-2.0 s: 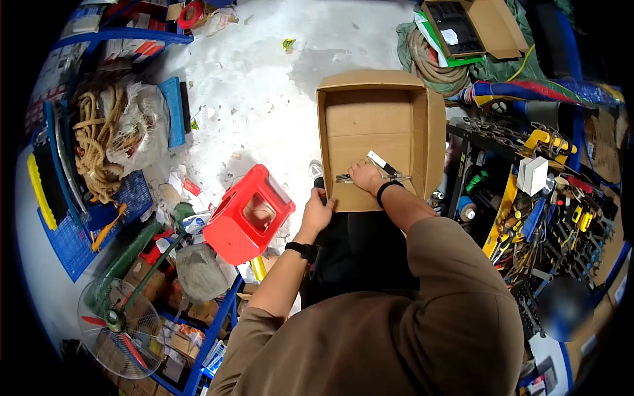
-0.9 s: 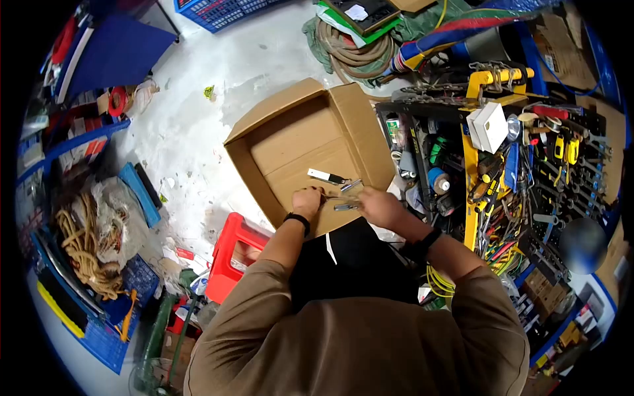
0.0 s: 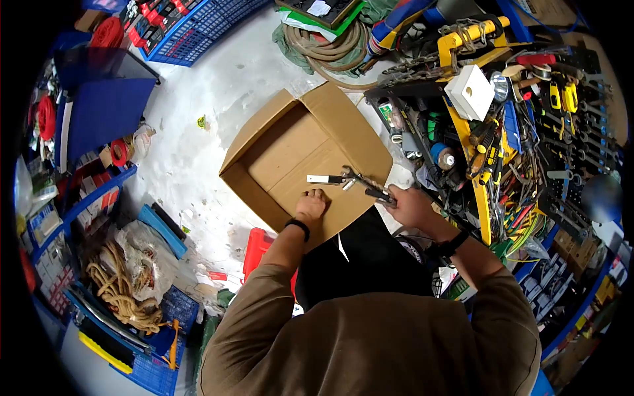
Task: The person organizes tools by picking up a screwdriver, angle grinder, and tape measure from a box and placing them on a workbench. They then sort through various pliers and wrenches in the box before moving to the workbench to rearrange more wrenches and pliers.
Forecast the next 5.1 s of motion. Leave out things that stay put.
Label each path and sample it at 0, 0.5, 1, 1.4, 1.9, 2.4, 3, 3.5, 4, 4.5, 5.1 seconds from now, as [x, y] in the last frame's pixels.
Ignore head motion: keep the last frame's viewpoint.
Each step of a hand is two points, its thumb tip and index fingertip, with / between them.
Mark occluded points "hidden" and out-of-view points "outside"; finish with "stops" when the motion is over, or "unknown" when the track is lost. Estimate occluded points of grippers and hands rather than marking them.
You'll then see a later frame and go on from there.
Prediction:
large steel wrench: [369, 184] [378, 183] [418, 194] [418, 200] [425, 209] [452, 292] [520, 306] [544, 284] [557, 272] [567, 252] [563, 256]
black-handled screwdriver: [377, 195] [392, 190] [426, 201] [425, 206] [433, 217] [455, 298] [514, 314] [545, 286] [559, 275] [569, 254] [564, 260]
black-handled knife with silver blade: [325, 179] [325, 179] [319, 187] [343, 181] [332, 175] [315, 298] [472, 299] [535, 150] [536, 111] hidden hidden
silver metal socket tube: [350, 184] [350, 184] [350, 184] [350, 184] [340, 175] [346, 305] [484, 307] [513, 251] [532, 195] [540, 146] [604, 102]
left hand: [322, 200]/[319, 196] [370, 194]/[367, 192] [312, 188]/[311, 178] [346, 185]/[339, 171] [337, 181]/[330, 173] [344, 316]/[353, 291] [478, 311]/[479, 301] [544, 160]/[536, 162] [541, 118]/[535, 130] [547, 125]/[541, 129] [600, 106]/[598, 88]
right hand: [388, 203]/[393, 195] [374, 209]/[379, 214] [407, 211]/[413, 223] [408, 217]/[414, 229] [416, 228]/[419, 238] [426, 311]/[425, 315] [495, 326]/[486, 328] [537, 291]/[530, 296] [552, 274]/[545, 282] [561, 255]/[554, 267] [558, 261]/[551, 269]

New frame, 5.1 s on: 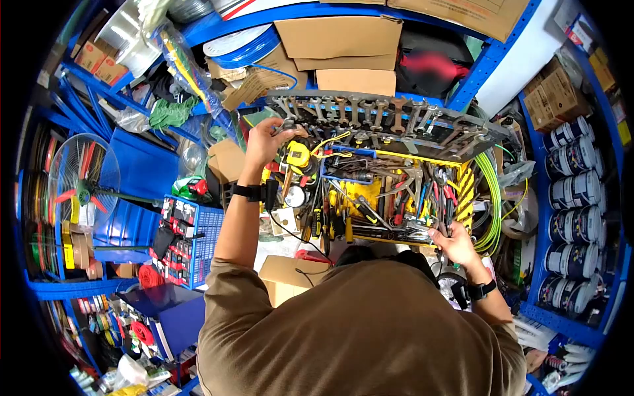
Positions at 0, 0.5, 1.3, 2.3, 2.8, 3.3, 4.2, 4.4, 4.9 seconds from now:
large steel wrench: [441, 213] [448, 214] [456, 213] [504, 252] [513, 242] [507, 208] [442, 215] [432, 211] [404, 225]
black-handled screwdriver: [449, 213] [457, 214] [463, 218] [508, 254] [510, 237] [511, 217] [445, 207] [434, 208] [405, 223]
small silver wrench: hidden hidden [356, 176] [447, 130] [440, 122] hidden hidden hidden hidden
left hand: [291, 131]/[281, 124] [292, 131]/[281, 124] [354, 167]/[368, 158] [454, 136]/[452, 135] [449, 125]/[440, 126] [502, 211]/[498, 212] [441, 188]/[453, 189] [418, 191]/[431, 192] [406, 228]/[414, 228]
right hand: [430, 229]/[437, 238] [437, 229]/[443, 240] [443, 233]/[450, 247] [489, 260]/[489, 271] [499, 253]/[498, 261] [497, 235]/[491, 238] [438, 225]/[436, 230] [431, 232]/[437, 242] [414, 250]/[427, 252]

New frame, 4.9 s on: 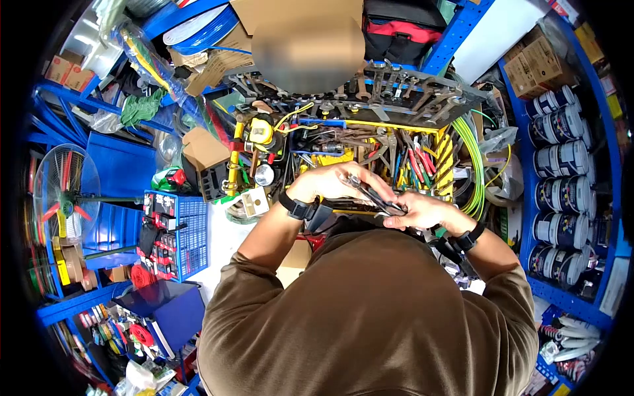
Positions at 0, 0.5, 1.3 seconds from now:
large steel wrench: [372, 196] [393, 185] [403, 163]
black-handled screwdriver: [374, 194] [302, 170] hidden
left hand: [371, 199]/[382, 199] [307, 170]/[305, 168] [390, 173]/[393, 166]
right hand: [385, 223]/[401, 223] [398, 208]/[407, 210] [401, 179]/[399, 188]

